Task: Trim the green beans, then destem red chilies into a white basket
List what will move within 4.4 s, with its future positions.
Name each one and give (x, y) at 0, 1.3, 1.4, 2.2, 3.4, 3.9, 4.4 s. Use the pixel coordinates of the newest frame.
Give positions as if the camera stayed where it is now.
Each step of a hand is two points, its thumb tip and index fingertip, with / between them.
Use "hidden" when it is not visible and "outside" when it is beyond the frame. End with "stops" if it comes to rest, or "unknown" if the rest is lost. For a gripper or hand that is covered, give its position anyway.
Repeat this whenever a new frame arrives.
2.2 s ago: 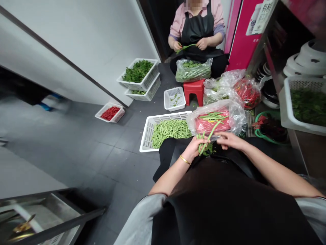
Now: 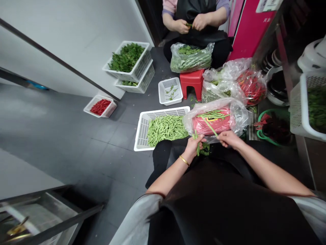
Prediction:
bunch of green bean pieces: (198, 144) (200, 154) (201, 153) (197, 143) (202, 156) (202, 153) (204, 147)
green bean: hidden hidden hidden (211, 115) (215, 152) (208, 152) hidden
left hand: (205, 135)/(204, 136) (210, 152)/(209, 150) (210, 152)/(208, 150) (206, 138)/(202, 138) (213, 159)/(216, 150) (211, 147)/(210, 147) (214, 145)/(209, 141)
right hand: (213, 137)/(220, 141) (208, 150)/(211, 151) (208, 149)/(211, 149) (219, 114)/(221, 115) (218, 151)/(216, 145) (207, 152)/(210, 148) (212, 144)/(218, 147)

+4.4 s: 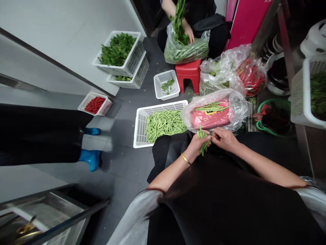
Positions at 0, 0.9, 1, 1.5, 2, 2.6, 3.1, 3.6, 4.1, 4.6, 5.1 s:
bunch of green bean pieces: (203, 140) (195, 130) (194, 128) (199, 132) (198, 138) (201, 143) (199, 137) (205, 145) hidden hidden hidden
green bean: hidden hidden hidden (213, 113) (198, 125) (215, 131) (205, 138) hidden hidden hidden hidden
left hand: (213, 138)/(208, 134) (199, 121)/(197, 123) (196, 119)/(198, 120) (206, 126)/(207, 127) (206, 130)/(202, 131) (207, 141)/(210, 143) (208, 134)/(205, 135) (216, 151)/(211, 146) (167, 117)/(162, 113) (189, 112)/(186, 107) (196, 106)/(194, 104)
right hand: (211, 136)/(217, 139) (206, 138)/(210, 141) (210, 130)/(215, 132) (219, 114)/(219, 115) (215, 134)/(217, 138) (207, 132)/(207, 134) (201, 154)/(207, 154) (211, 144)/(217, 147) (219, 118)/(219, 120) (221, 112)/(221, 112) (226, 109)/(227, 112)

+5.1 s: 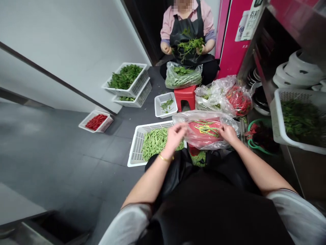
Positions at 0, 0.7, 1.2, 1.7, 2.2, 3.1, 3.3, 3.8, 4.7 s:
bunch of green bean pieces: hidden hidden (189, 157) (201, 155) (197, 156) (196, 151) (200, 156) (195, 153) (199, 158)
green bean: (208, 128) (198, 141) (204, 158) hidden hidden hidden hidden hidden hidden
green bean: hidden hidden hidden hidden hidden (212, 132) (200, 144) (204, 139) (204, 153)
left hand: (188, 128)/(187, 125) (201, 150)/(201, 147) (193, 143)/(193, 149) (209, 156)/(203, 158) (205, 150)/(204, 154) (206, 148)/(205, 150) (208, 145)/(209, 148) (206, 151)/(207, 151) (209, 158)/(201, 159)
right hand: (217, 129)/(219, 132) (207, 172)/(212, 173) (204, 155)/(203, 155) (207, 157)/(210, 160) (215, 138)/(214, 138) (216, 135)/(217, 138) (214, 154)/(216, 157) (210, 176)/(208, 170) (207, 156)/(208, 156)

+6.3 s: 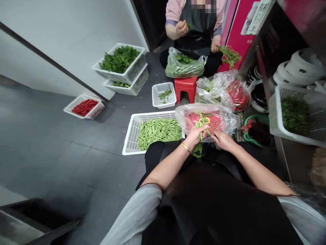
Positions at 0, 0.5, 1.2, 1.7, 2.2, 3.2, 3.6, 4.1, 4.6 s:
bunch of green bean pieces: (199, 131) (200, 147) (199, 140) (200, 133) (192, 131) (193, 138) (199, 143) (194, 139) (199, 145)
green bean: (204, 123) (211, 142) (207, 140) hidden hidden hidden hidden hidden hidden
green bean: hidden hidden hidden hidden (206, 116) (194, 125) (210, 130) (206, 139) hidden
left hand: (210, 125)/(206, 128) (212, 147)/(209, 151) (209, 140)/(205, 143) (209, 137)/(204, 141) (201, 126)/(198, 130) (199, 130)/(200, 133) (208, 139)/(206, 141) (203, 137)/(200, 137) (208, 150)/(202, 149)
right hand: (210, 137)/(212, 141) (217, 134)/(213, 134) (208, 142)/(208, 146) (206, 134)/(210, 141) (210, 116)/(211, 116) (212, 129)/(210, 138) (203, 133)/(205, 135) (202, 152)/(205, 154) (207, 145)/(208, 148)

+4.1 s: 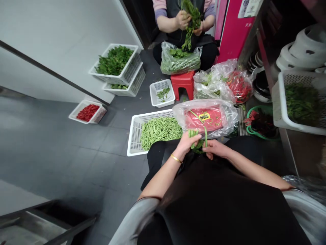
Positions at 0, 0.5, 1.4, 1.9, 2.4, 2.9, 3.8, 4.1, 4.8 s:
bunch of green bean pieces: (194, 137) (199, 143) (188, 128) (193, 133) (192, 139) (194, 140) hidden hidden hidden
green bean: (195, 115) (195, 115) (199, 119) (194, 128) (199, 139) (202, 139) hidden hidden hidden
left hand: (202, 135)/(199, 135) (208, 148)/(202, 147) (196, 125)/(194, 129) (198, 125)/(196, 128) (197, 134)/(197, 136) (203, 138)/(201, 139) (159, 120)/(153, 118) (163, 125)/(156, 121) (172, 136)/(173, 130)
right hand: (202, 151)/(205, 152) (207, 143)/(209, 146) (207, 126)/(208, 128) (211, 128)/(209, 134) (206, 136)/(205, 136) (206, 137)/(205, 138) (211, 119)/(210, 120) (201, 120)/(199, 121) (200, 123)/(198, 125)

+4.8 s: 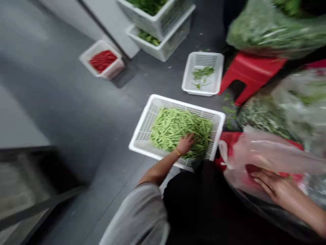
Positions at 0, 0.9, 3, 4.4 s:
clear plastic bag: (273, 170) (325, 191) (312, 174) (309, 188)
left hand: (192, 149)/(197, 141) (312, 169)/(284, 149) (251, 166)/(265, 150) (325, 176)/(315, 168)
right hand: (259, 182)/(248, 176) outside (284, 148)/(282, 145) unknown

